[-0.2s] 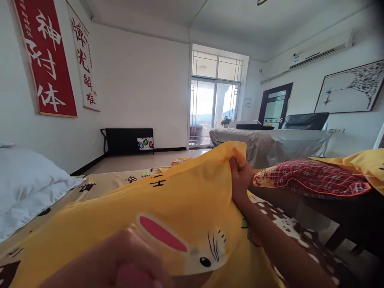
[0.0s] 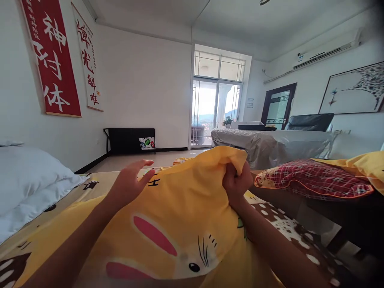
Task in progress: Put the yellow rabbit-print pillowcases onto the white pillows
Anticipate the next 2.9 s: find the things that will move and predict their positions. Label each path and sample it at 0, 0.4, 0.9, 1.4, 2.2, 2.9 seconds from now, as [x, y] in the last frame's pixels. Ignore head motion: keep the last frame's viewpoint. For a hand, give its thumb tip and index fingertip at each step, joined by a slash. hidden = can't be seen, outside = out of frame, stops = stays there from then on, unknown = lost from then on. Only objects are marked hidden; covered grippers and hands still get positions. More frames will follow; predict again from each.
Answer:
yellow rabbit-print pillowcase: [159, 224] [157, 224] [133, 207] [145, 207] [163, 208] [172, 209]
left hand: [155, 175]/[157, 175] [159, 179]/[154, 189] [147, 169]/[134, 174] [177, 154]/[173, 148] [209, 160]/[202, 165] [216, 157]/[212, 161]
right hand: [231, 162]/[230, 170] [216, 150]/[218, 156] [211, 155]/[210, 160] [201, 153]/[201, 160] [210, 168]/[206, 174] [211, 180]/[211, 189]

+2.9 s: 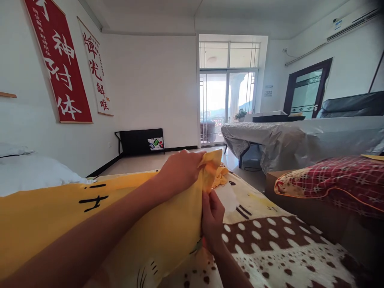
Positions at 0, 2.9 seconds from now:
yellow rabbit-print pillowcase: [141, 236] [133, 227]
left hand: [205, 163]/[202, 168] [201, 151]/[193, 157]
right hand: [203, 193]/[203, 205] [192, 203]/[191, 209]

